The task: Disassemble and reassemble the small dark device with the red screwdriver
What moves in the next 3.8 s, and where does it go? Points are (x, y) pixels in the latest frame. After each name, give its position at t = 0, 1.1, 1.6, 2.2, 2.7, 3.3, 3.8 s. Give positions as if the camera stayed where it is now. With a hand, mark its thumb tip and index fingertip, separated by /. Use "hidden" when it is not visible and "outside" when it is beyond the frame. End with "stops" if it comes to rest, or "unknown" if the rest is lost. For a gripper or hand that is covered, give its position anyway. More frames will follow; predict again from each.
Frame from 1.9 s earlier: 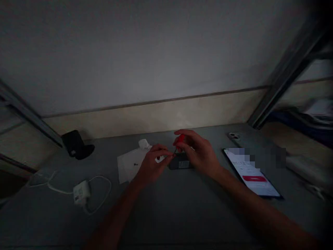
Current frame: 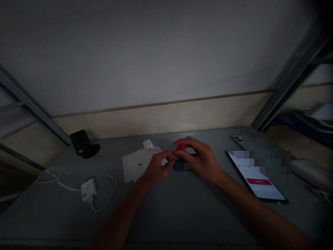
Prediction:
red screwdriver: (180, 149) (196, 139) (197, 137) (206, 134) (205, 135) (202, 139) (203, 138)
small dark device with label: (183, 165) (189, 163) (189, 163) (189, 163) (195, 161) stops
left hand: (175, 161)/(177, 161) (137, 165)/(139, 165) (140, 166)/(142, 164) (162, 152)/(161, 154) (196, 155)/(195, 157) (196, 157)/(194, 158) (198, 157)/(198, 158)
right hand: (179, 152)/(173, 145) (195, 134)/(191, 128) (197, 133)/(192, 128) (206, 126)/(202, 122) (202, 132)/(198, 127) (200, 138)/(192, 134) (200, 141)/(192, 138)

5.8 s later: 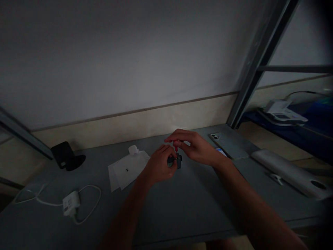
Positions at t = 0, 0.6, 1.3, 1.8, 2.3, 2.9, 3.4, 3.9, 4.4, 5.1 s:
red screwdriver: (176, 145) (177, 143) (177, 145) (184, 137) (183, 136) (177, 135) (178, 148) hidden hidden (176, 135)
left hand: (174, 161)/(176, 160) (175, 162)/(176, 161) (176, 163)/(178, 163) (123, 166)/(128, 164) (127, 170)/(129, 172) (149, 152)/(147, 158) (157, 153)/(155, 156) (159, 155)/(157, 155) (156, 151)/(156, 157) (154, 149)/(159, 154)
right hand: (175, 144)/(166, 144) (172, 146)/(171, 146) (175, 142)/(171, 145) (184, 126)/(179, 126) (182, 128)/(178, 128) (177, 135)/(172, 139) (175, 151)/(174, 151) (166, 163)/(163, 146) (169, 147)/(174, 151) (174, 136)/(169, 132)

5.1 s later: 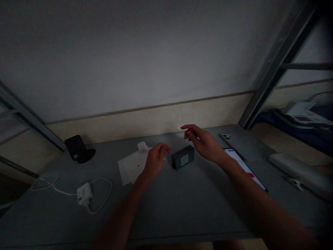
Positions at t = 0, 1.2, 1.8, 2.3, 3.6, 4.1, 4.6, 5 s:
red screwdriver: (189, 132) (181, 140) (182, 139) (181, 140) (179, 142) (184, 139) (182, 147) (183, 147)
left hand: (166, 146)/(170, 151) (173, 151)/(173, 151) (175, 152)/(174, 155) (175, 154)/(175, 156) (172, 156)/(174, 158) (166, 150)/(169, 148) (171, 161)/(173, 160) (169, 159)/(172, 161)
right hand: (188, 133)/(181, 129) (184, 136)/(181, 132) (183, 137)/(178, 132) (183, 138)/(176, 133) (180, 140)/(174, 137) (185, 134)/(179, 131) (181, 159)/(176, 151) (181, 157)/(179, 153)

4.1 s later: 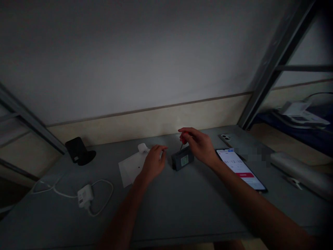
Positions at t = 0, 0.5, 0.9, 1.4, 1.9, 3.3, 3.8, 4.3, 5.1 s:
red screwdriver: (184, 140) (182, 148) (183, 148) (189, 131) (181, 140) (181, 142) (182, 141) (179, 146) (178, 147)
left hand: (166, 151)/(169, 149) (171, 162)/(173, 161) (170, 160)/(172, 162) (166, 147)/(167, 150) (169, 148)/(171, 149) (168, 146)/(170, 150) (172, 147)/(176, 148) (173, 154)/(175, 154) (173, 162)/(177, 159)
right hand: (184, 135)/(179, 132) (181, 159)/(176, 152) (181, 158)/(179, 154) (189, 133)/(184, 132) (183, 139)/(183, 137) (184, 141)/(185, 140) (184, 140)/(185, 138) (180, 141)/(179, 139) (178, 144)/(173, 141)

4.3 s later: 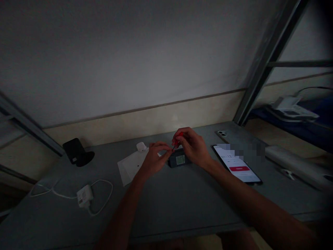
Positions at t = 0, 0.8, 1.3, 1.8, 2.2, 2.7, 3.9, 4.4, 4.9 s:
left hand: (172, 151)/(173, 151) (172, 159)/(176, 155) (172, 158)/(176, 154) (172, 158)/(173, 156) (178, 160)/(176, 155) (178, 160)/(174, 155) (177, 158)/(176, 156) (177, 161)/(178, 156) (176, 161)/(175, 153)
right hand: (177, 137)/(176, 136) (175, 140)/(170, 138) (173, 144)/(167, 142) (170, 147)/(166, 139) (172, 142)/(170, 139) (175, 139)/(172, 143) (176, 141)/(171, 132) (178, 139)/(171, 135) (172, 143)/(170, 136)

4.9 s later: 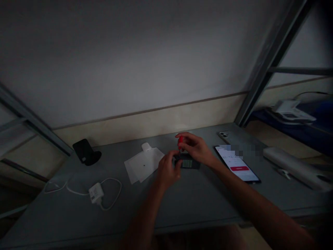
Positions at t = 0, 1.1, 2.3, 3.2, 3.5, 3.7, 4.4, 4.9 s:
red screwdriver: (181, 143) (189, 139) (202, 137) (203, 139) (202, 137) (202, 138) (203, 137) (203, 134)
small dark device with label: (187, 162) (193, 161) (193, 161) (193, 161) (193, 161) (193, 161) (193, 161) (196, 160)
left hand: (181, 161)/(179, 154) (141, 167)/(144, 168) (187, 143)/(190, 149) (187, 143)/(190, 149) (187, 142)/(189, 149) (185, 142)/(189, 148) (189, 144)/(192, 150) (195, 152)/(198, 152)
right hand: (178, 145)/(176, 139) (190, 134)/(186, 130) (203, 138)/(206, 132) (204, 138)/(206, 132) (203, 138)/(203, 132) (204, 139)/(203, 133) (201, 139)/(200, 131) (199, 135)/(196, 127)

